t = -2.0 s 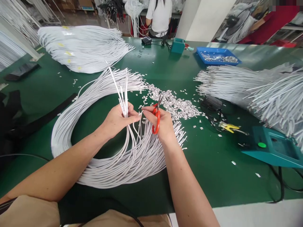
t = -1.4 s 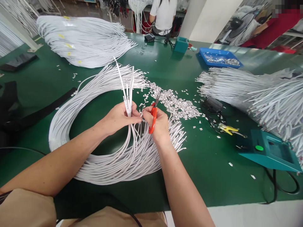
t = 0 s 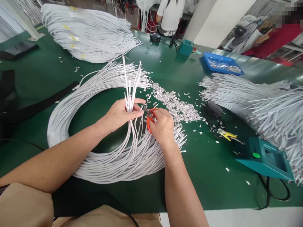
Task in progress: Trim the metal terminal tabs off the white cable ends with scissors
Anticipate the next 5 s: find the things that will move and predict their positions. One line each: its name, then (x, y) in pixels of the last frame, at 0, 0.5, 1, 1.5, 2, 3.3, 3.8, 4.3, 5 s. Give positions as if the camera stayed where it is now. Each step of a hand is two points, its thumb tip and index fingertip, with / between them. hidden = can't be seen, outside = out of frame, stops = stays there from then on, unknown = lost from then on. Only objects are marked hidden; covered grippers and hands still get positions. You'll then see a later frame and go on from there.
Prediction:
red-handled scissors: (150, 117) (152, 116) (153, 117) (144, 122) (150, 118) (158, 114) (153, 118) (150, 118) (161, 117)
left hand: (144, 112)/(144, 105) (144, 113)/(144, 103) (143, 113)/(145, 104) (141, 101)/(145, 106) (141, 103)/(140, 107) (148, 117)/(139, 113) (146, 112)/(146, 108) (146, 114)/(145, 112) (145, 112)/(144, 115)
right hand: (151, 115)/(151, 120) (156, 115)/(155, 122) (145, 113)/(145, 116) (136, 121)/(142, 126) (140, 117)/(141, 120) (146, 110)/(147, 111) (149, 115)/(152, 121) (147, 116)/(152, 124) (150, 114)/(150, 116)

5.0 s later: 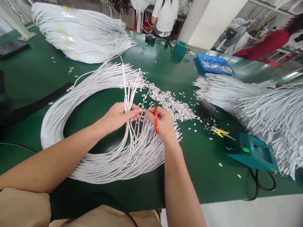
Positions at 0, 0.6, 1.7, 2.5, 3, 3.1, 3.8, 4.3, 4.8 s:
red-handled scissors: (156, 116) (155, 114) (153, 114) (147, 115) (147, 116) (148, 116) (147, 115) (155, 113) (161, 114)
left hand: (140, 111)/(140, 115) (142, 115)/(139, 107) (141, 115)/(139, 102) (139, 112)/(141, 101) (137, 113)/(140, 104) (138, 113)/(139, 104) (141, 112)/(140, 101) (142, 114)/(141, 102) (143, 118)/(144, 108)
right hand: (146, 113)/(146, 115) (142, 113)/(145, 114) (143, 108)/(142, 109) (146, 114)/(147, 118) (152, 115)/(152, 121) (152, 115)/(152, 122) (150, 114)/(149, 119) (144, 109)/(144, 113) (155, 106)/(153, 106)

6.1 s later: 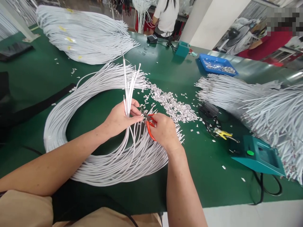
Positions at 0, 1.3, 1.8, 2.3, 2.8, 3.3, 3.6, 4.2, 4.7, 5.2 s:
red-handled scissors: (150, 122) (158, 116) (159, 116) (159, 115) (150, 119) (155, 118) (154, 117) (144, 127) (159, 123) (160, 117)
left hand: (143, 117)/(139, 110) (144, 118)/(141, 109) (146, 118)/(144, 107) (144, 116)/(145, 107) (144, 116)/(145, 106) (144, 117)/(145, 107) (146, 119)/(145, 108) (138, 115)/(143, 106) (142, 110)/(143, 105) (143, 110)/(140, 106)
right hand: (150, 120)/(154, 127) (144, 115)/(145, 113) (147, 113)/(146, 113) (149, 111)/(150, 117) (152, 116)/(152, 120) (146, 114)/(147, 119) (145, 112)/(145, 115) (134, 127)/(142, 131) (144, 128)/(149, 131) (148, 113)/(151, 120)

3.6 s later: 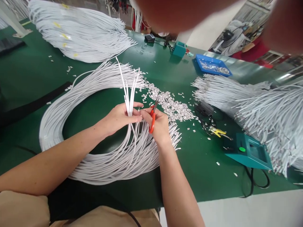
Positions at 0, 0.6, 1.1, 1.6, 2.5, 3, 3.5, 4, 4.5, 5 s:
red-handled scissors: (153, 115) (144, 126) (158, 121) (159, 116) (156, 119) (164, 122) (164, 122) (166, 121) (163, 118) (169, 115)
small bunch of white cables: (130, 115) (132, 112) (132, 112) (130, 112) (144, 118) (149, 119) (151, 119) (154, 116) (146, 113) (143, 110)
left hand: (145, 118)/(144, 107) (137, 113)/(142, 104) (141, 109)/(142, 104) (142, 109)/(139, 105) (141, 129)/(148, 115) unknown
right hand: (144, 111)/(144, 114) (134, 125)/(141, 129) (144, 126)/(148, 129) (147, 112)/(150, 119) (150, 109)/(146, 111) (156, 112)/(151, 111) (157, 112)/(153, 112) (158, 114)/(157, 114) (154, 112)/(153, 116) (159, 110)/(157, 110)

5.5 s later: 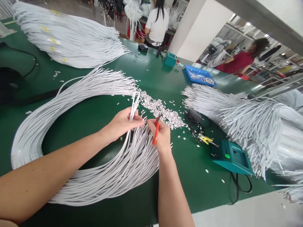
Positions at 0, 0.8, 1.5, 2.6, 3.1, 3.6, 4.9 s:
red-handled scissors: (157, 128) (146, 130) (154, 131) (159, 128) (162, 128) (163, 126) (148, 129)
left hand: (144, 123)/(137, 118) (142, 125)/(138, 120) (142, 121)/(137, 119) (144, 125)/(139, 123) (143, 124)/(139, 116) (144, 118)/(144, 118) (145, 123)/(143, 120)
right hand: (148, 122)/(148, 126) (146, 129)/(149, 136) (146, 125)/(147, 130) (148, 123)/(146, 122) (152, 120)/(151, 128) (157, 119)/(155, 119) (145, 127)/(148, 134)

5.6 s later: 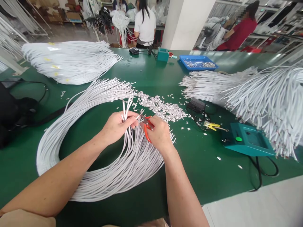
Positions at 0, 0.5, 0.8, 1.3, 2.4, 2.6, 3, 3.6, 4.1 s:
red-handled scissors: (147, 125) (156, 122) (156, 122) (156, 122) (151, 124) (157, 122) (168, 120) (149, 124) (152, 121)
left hand: (136, 118)/(139, 121) (140, 122)/(141, 122) (140, 122)/(140, 123) (138, 120)/(138, 128) (139, 120)/(136, 118) (139, 121)/(137, 119) (138, 120)/(140, 116) (134, 113)/(130, 114) (139, 120)/(135, 116)
right hand: (144, 123)/(146, 128) (142, 120)/(143, 119) (143, 118)/(142, 122) (143, 118)/(143, 118) (140, 120)/(142, 123) (145, 114)/(144, 119) (161, 112)/(160, 110) (134, 121)/(139, 127) (141, 116)/(140, 117)

